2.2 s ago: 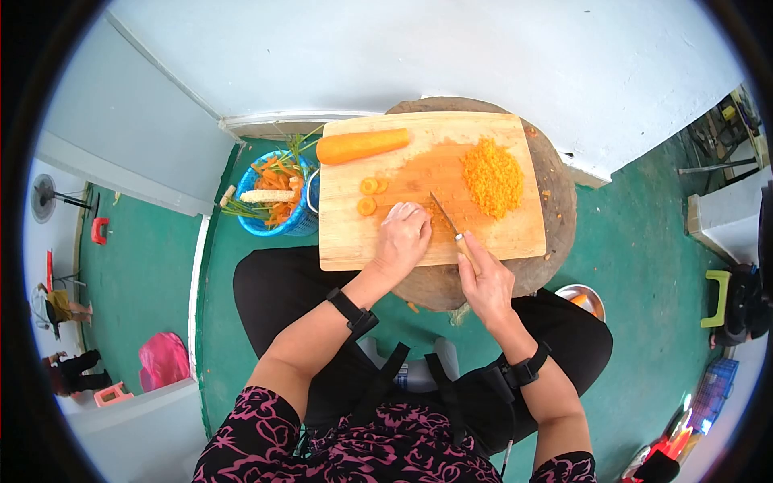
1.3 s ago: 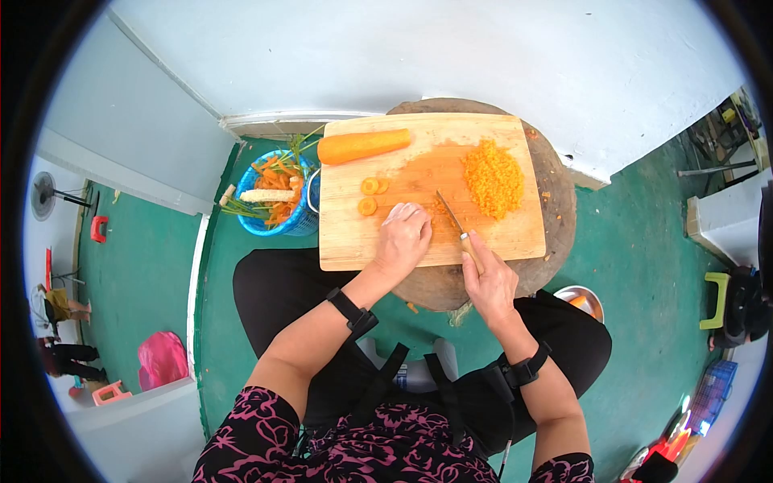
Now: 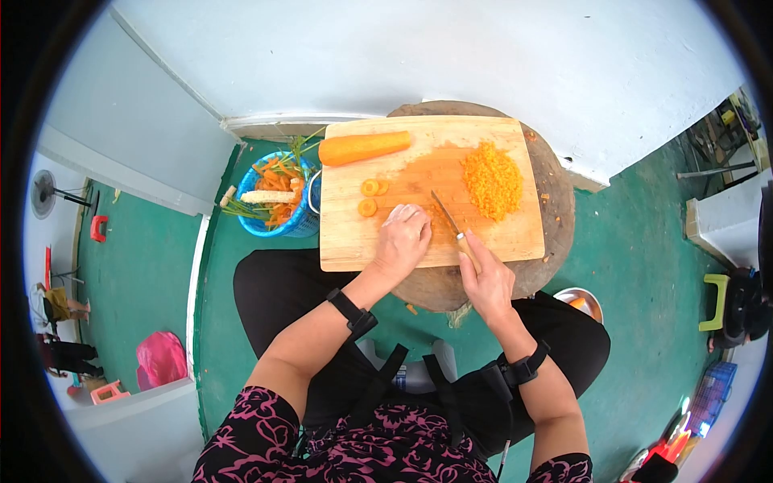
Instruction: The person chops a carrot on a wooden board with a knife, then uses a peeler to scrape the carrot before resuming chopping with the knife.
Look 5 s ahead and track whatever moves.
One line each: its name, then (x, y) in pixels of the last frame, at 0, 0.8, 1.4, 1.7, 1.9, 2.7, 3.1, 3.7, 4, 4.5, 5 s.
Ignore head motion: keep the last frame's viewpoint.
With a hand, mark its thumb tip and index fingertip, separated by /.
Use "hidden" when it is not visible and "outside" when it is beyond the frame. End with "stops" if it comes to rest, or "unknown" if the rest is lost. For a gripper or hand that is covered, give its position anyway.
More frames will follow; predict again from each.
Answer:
right hand: (463, 255)/(470, 231) (457, 257)/(464, 234) (449, 259)/(454, 233) (457, 260)/(463, 249) (458, 259)/(468, 240) (457, 254)/(467, 241) (455, 255)/(467, 242) (456, 256)/(466, 245) (455, 257)/(466, 245) (455, 259)/(465, 242) (454, 261)/(462, 233)

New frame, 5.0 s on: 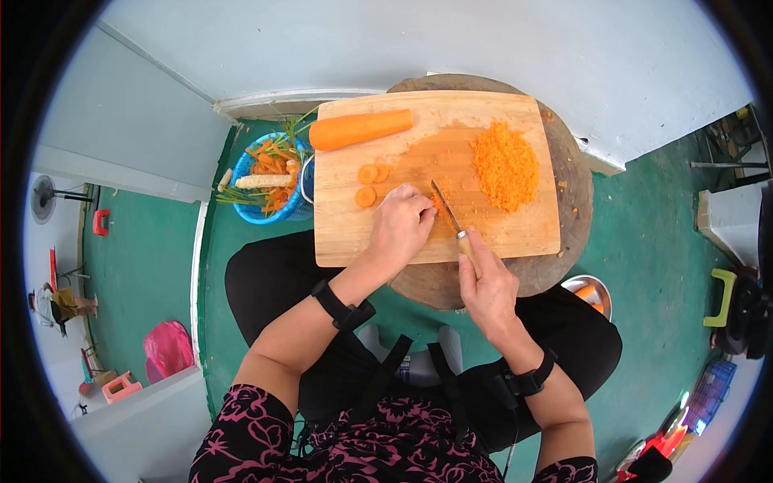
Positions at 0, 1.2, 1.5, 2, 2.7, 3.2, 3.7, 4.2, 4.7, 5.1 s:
left hand: (430, 210)/(429, 206) (425, 205)/(426, 199) (415, 191)/(414, 189) (429, 170)/(428, 169) (439, 186)/(430, 177) (434, 230)/(435, 219) (520, 391)/(506, 340) (520, 402)/(521, 391) (519, 400)/(520, 371) (510, 341)/(521, 336)
right hand: (462, 259)/(472, 228) (466, 249)/(474, 224) (467, 250)/(481, 223) (349, 352)/(341, 319) (382, 347)/(371, 317) (539, 213)/(529, 219) (531, 194)/(528, 189) (453, 287)/(441, 286) (515, 230)/(523, 216) (505, 235)/(515, 220)

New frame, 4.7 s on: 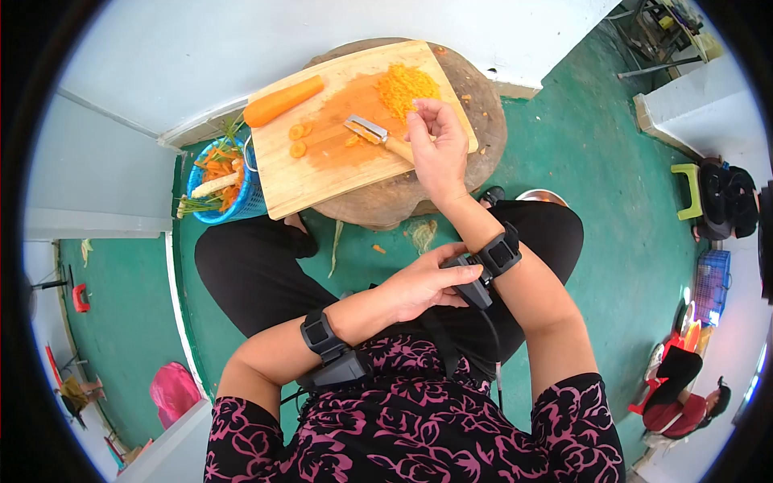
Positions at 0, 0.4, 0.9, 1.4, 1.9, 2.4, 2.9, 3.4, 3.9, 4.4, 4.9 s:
left hand: (476, 261)/(476, 251) (444, 210)/(463, 217) (344, 126)/(344, 118) (345, 147)/(341, 135) (349, 146)/(346, 143) (348, 143)/(347, 138) (345, 139)/(343, 136) (341, 116)/(337, 109) (371, 110)/(373, 108) (374, 116)/(369, 112) (362, 140)/(356, 133)
right hand: (410, 115)/(413, 104) (407, 126)/(411, 113) (402, 140)/(408, 123) (393, 149)/(396, 128) (385, 159)/(381, 140) (389, 155)/(385, 133) (398, 149)/(399, 130) (323, 233)/(326, 203) (320, 251)/(312, 244) (318, 267)/(312, 253) (402, 120)/(392, 127)

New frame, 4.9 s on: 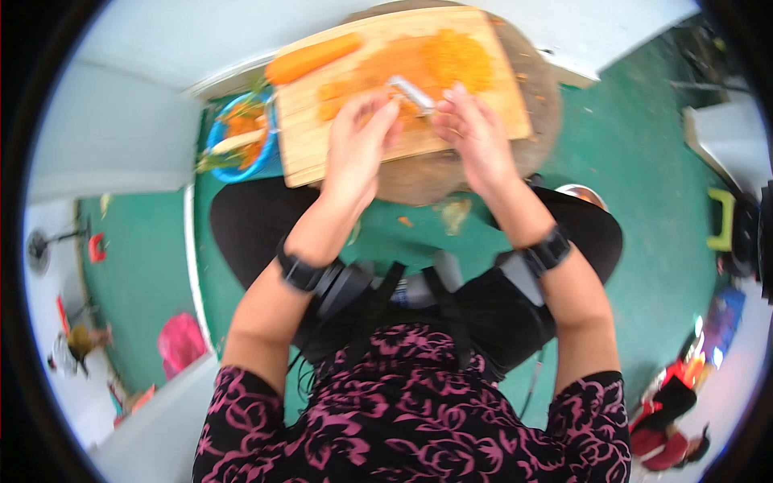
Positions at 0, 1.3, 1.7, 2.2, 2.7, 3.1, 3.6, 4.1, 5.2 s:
wooden-handled peeler knife: (429, 107) (431, 114) (432, 108) (423, 118) (420, 121) (423, 118) (421, 117) (419, 120) (434, 113)
left hand: (402, 109)/(395, 100) (384, 151)/(382, 137) (388, 114)/(387, 105) (387, 111)/(385, 108) (388, 110)/(385, 106) (386, 110)/(382, 103) (378, 101)/(377, 99) (373, 94)/(375, 94) (399, 114)/(382, 107)
right hand: (452, 92)/(439, 98) (464, 129)/(476, 118) (435, 129)/(441, 105) (431, 130)/(433, 115) (428, 132)/(426, 119) (431, 130)/(432, 118) (431, 130)/(432, 118) (432, 130)/(434, 117) (442, 125)/(443, 114)

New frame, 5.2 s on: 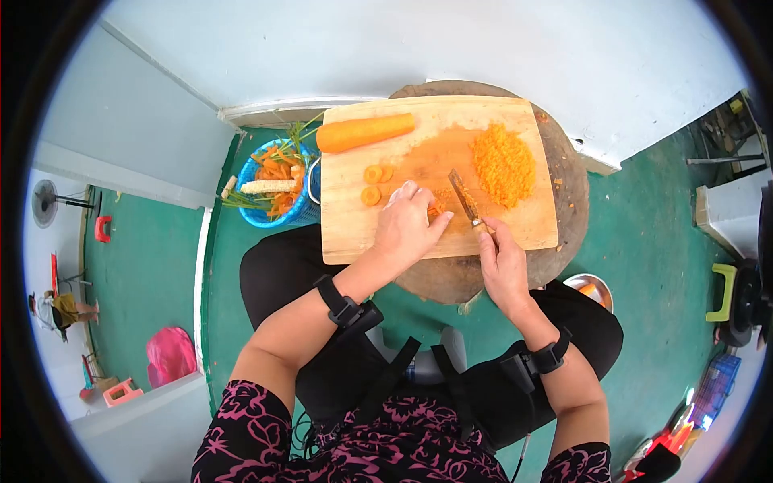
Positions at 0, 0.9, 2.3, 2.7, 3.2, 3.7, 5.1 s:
wooden-handled peeler knife: (473, 216) (473, 221) (457, 229) (460, 224) stops
right hand: (482, 235)/(483, 222) (481, 241)/(483, 227) (461, 251)/(468, 230) (468, 243)/(473, 225) (467, 250)/(472, 228) stops

